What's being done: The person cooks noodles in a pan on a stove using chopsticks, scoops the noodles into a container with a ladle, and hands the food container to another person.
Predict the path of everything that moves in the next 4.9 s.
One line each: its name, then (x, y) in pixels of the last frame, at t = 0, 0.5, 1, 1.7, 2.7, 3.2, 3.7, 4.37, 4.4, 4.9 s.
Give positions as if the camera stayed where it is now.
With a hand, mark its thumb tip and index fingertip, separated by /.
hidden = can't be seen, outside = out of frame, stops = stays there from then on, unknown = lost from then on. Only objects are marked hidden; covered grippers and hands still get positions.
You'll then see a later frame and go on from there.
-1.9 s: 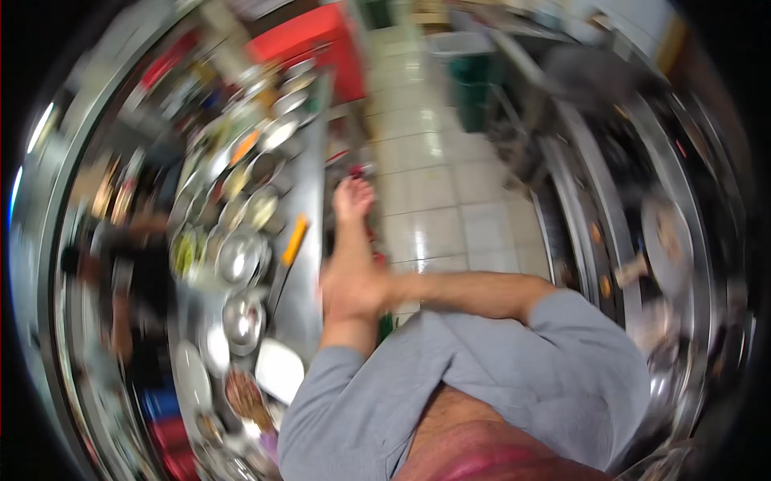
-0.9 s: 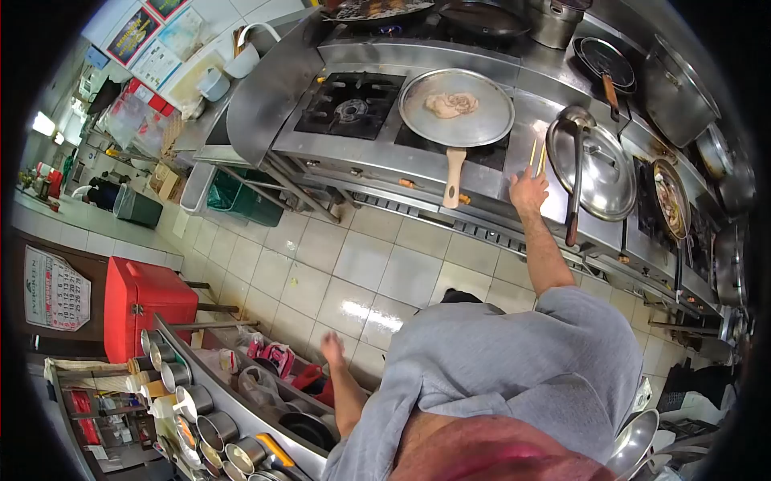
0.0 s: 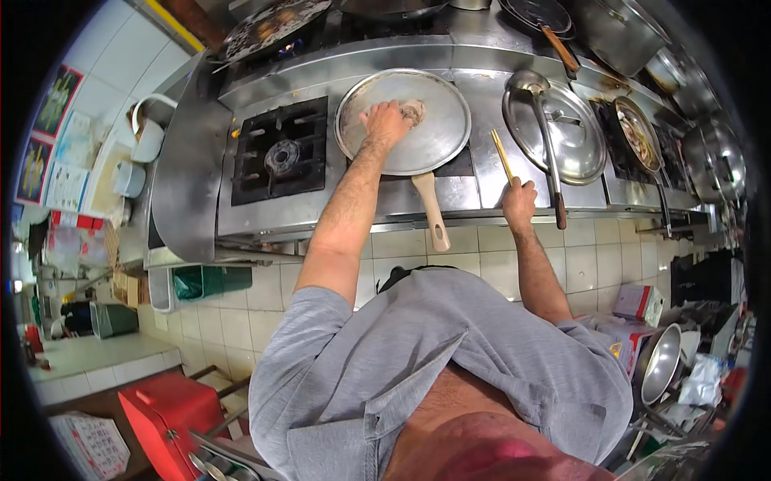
flat round metal lid: (402, 121) (399, 126) (274, 155) (271, 171) stops
beige rag: (400, 114) (396, 118) (265, 152) (262, 173) stops
pair of wooden chopsticks: (502, 160) (506, 170) (507, 176) (510, 134) (504, 148) (501, 142) (470, 147) (460, 157) (457, 156) (416, 170)
left hand: (410, 119)/(395, 102) (397, 120)/(393, 114) (271, 153)/(263, 146) (291, 147)/(285, 138) (513, 156)/(509, 154) (515, 146)/(514, 149) (475, 144)/(477, 149) (444, 152)/(448, 153) (444, 156)/(447, 157) (430, 197)/(427, 198)
right hand: (513, 191)/(515, 183) (509, 198)/(512, 192) (501, 197)/(508, 179) (519, 162)/(518, 158) (542, 160)/(541, 150) (533, 172)/(538, 148) (500, 158)/(492, 150) (462, 158)/(460, 149) (460, 157)/(458, 148) (417, 181)/(410, 172)

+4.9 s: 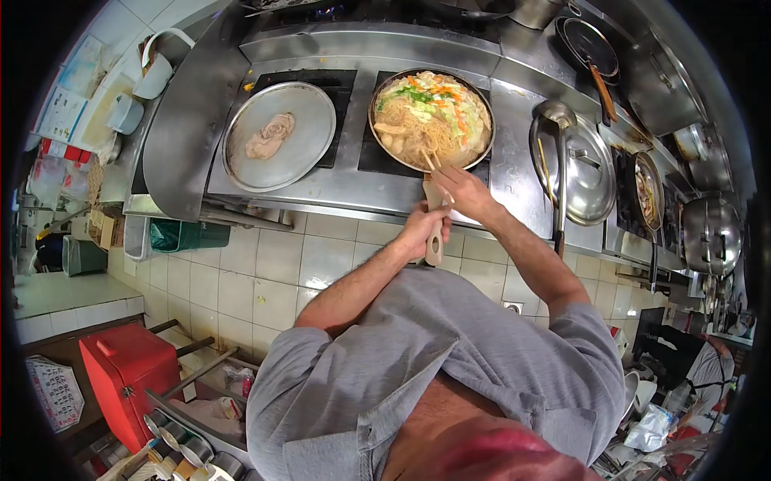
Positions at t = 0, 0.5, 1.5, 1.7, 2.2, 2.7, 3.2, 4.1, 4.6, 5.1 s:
pair of wooden chopsticks: (435, 173) (450, 122) (464, 138) (445, 178) (438, 136) (472, 171) (437, 143) (418, 135) (465, 128) (393, 137)
right hand: (439, 187)/(434, 177) (446, 116)/(448, 117) (468, 130)/(465, 130) (450, 191)/(448, 185) (442, 123)/(441, 121) (467, 177)/(464, 171) (441, 136)/(441, 130) (421, 132)/(417, 125) (459, 125)/(458, 124) (395, 138)/(394, 133)

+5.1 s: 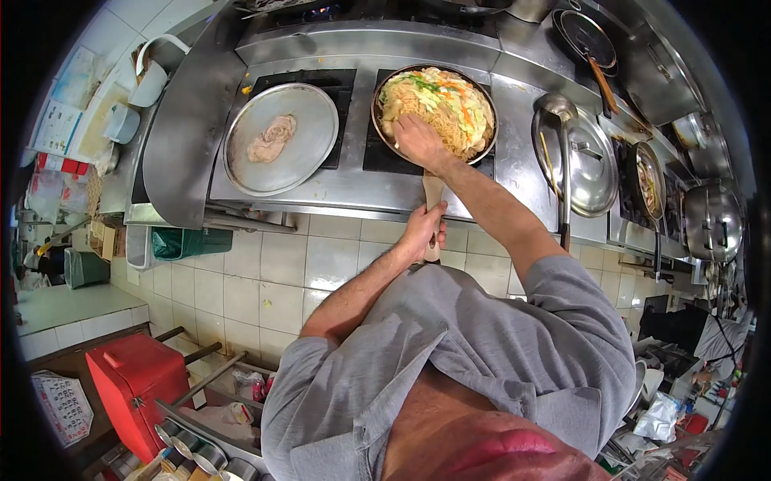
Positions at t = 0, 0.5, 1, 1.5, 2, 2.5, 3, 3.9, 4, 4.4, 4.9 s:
pair of wooden chopsticks: (399, 136) (470, 122) (445, 139) (485, 130) (451, 140) (483, 129) (438, 140) (447, 149) (453, 147) (495, 137) (523, 178)
left hand: (445, 203)/(442, 211) (445, 202)/(443, 211) (446, 201)/(444, 211) (447, 202)/(445, 211) (450, 201)/(447, 210) (449, 202)/(447, 210) (449, 201)/(445, 209) (374, 206)/(382, 207) (376, 206)/(385, 207) (382, 209)/(378, 207) (382, 212)/(371, 207)
right hand: (401, 136)/(399, 132) (466, 112)/(464, 116) (449, 136)/(447, 131) (480, 125)/(481, 125) (456, 140)/(457, 135) (482, 124)/(482, 122) (442, 135)/(441, 132) (447, 150)/(449, 146) (451, 144)/(452, 141) (502, 142)/(502, 132) (535, 208)/(526, 188)

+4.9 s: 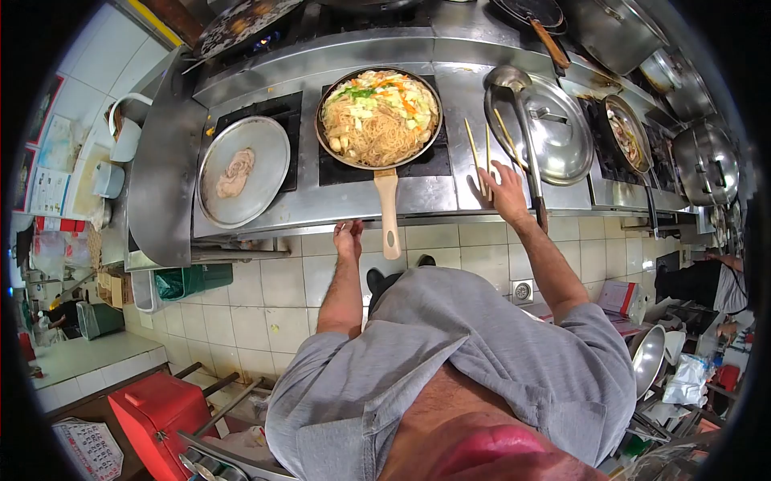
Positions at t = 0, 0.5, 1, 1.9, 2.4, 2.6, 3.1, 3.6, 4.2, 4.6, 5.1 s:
long steel ladle with wooden handle: (529, 142) (530, 135) (446, 162) (358, 198) (364, 199) (361, 196) (359, 203) (365, 208) (446, 262) (481, 480) outside
yellow food pieces: hidden hidden hidden hidden hidden hidden hidden (347, 135) (429, 97) (608, 336) outside
left hand: (352, 222)/(342, 219) (350, 220)/(344, 221) (354, 278)/(347, 277) (332, 288)/(328, 286) (328, 287)/(322, 282) (327, 288)/(321, 284) (327, 285)/(320, 280) (346, 268)/(343, 264) (339, 285)/(337, 281) (353, 274)/(352, 272) (386, 348)/(389, 340)
right hand: (498, 188)/(482, 169) (538, 202)/(547, 179) (469, 267)/(473, 236) (373, 304)/(385, 280) (383, 303)/(394, 277) (375, 298)/(387, 272) (370, 306)/(378, 285) (386, 294)/(384, 289) (439, 366)/(427, 339) outside outside

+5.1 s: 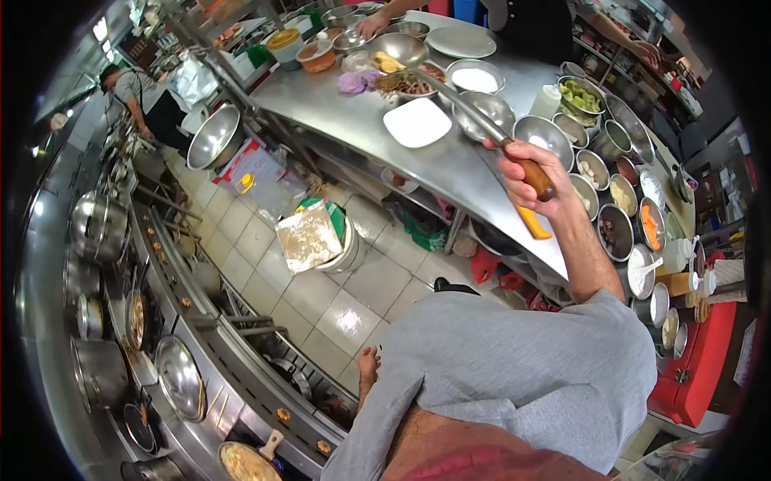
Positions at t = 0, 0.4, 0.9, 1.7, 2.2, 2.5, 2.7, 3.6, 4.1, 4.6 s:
long steel ladle with wooden handle: (463, 105) (511, 60) (490, 63) (457, 142) (465, 143) (474, 149) (484, 151) (472, 88) (444, 78) (269, 263)
small steel bowl of yellow food chunks: (357, 61) (357, 61) (357, 61) (403, 18) (387, 30) stops
white oval plate: (461, 42) (461, 42) (461, 42) (461, 42) (460, 40) (458, 39) (449, 41) (440, 42) stops
purple cloth: (358, 82) (358, 82) (358, 82) (358, 82) (358, 82) (358, 82) (358, 82) (345, 74) stops
yellow food pieces: (385, 61) (451, 43) (454, 58) (414, 125) stops
left hand: (376, 346)/(373, 346) (380, 211)/(372, 207) (392, 53)/(388, 49) (397, 36)/(402, 39) (435, 40)/(433, 49) (435, 48)/(435, 51) (427, 54)/(427, 56) (365, 68)/(362, 67) (339, 185)/(334, 184) (299, 427)/(301, 410)
right hand: (514, 147)/(489, 145) (544, 92)/(530, 91) (532, 104)/(519, 104) (523, 191)/(523, 170) (516, 189)/(523, 172) (511, 200)/(521, 189) (515, 206)/(523, 198) (510, 156)/(501, 150) (489, 159)/(471, 142) (371, 288)/(347, 280)

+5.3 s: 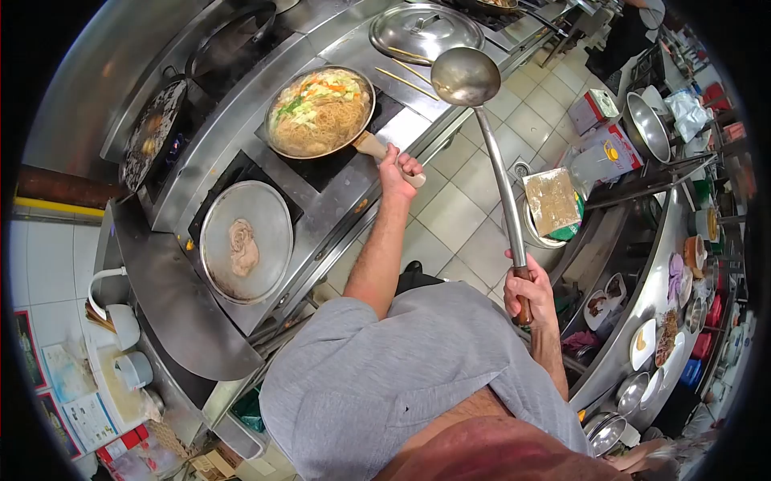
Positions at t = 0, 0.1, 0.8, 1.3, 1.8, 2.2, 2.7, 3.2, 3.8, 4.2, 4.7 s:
frying pan with wooden handle: (319, 113) (319, 112) (432, 122) (649, 215) (694, 306) (707, 321) (709, 332) (705, 337) (702, 343) stops
long steel ladle with wooden handle: (499, 171) (503, 170) (579, 194) (676, 289) (693, 352) (701, 350) (690, 373) (682, 376) (688, 366) (690, 378) (683, 378)
left hand: (387, 142)/(397, 151) (392, 142)/(397, 156) (448, 247)/(442, 246) (607, 298)/(603, 289) (650, 328)/(650, 321) (671, 322)/(672, 317) (677, 330)/(678, 328) (675, 335)/(676, 331) stops
right hand: (512, 281)/(506, 255) (511, 281)/(507, 255) (559, 312)/(567, 282) (643, 374)/(663, 353) (656, 403)/(674, 392) (673, 393)/(687, 381) (663, 402)/(673, 401) (656, 405)/(667, 402) (661, 393)/(673, 385) (666, 398)/(677, 395) (662, 394)/(669, 394)

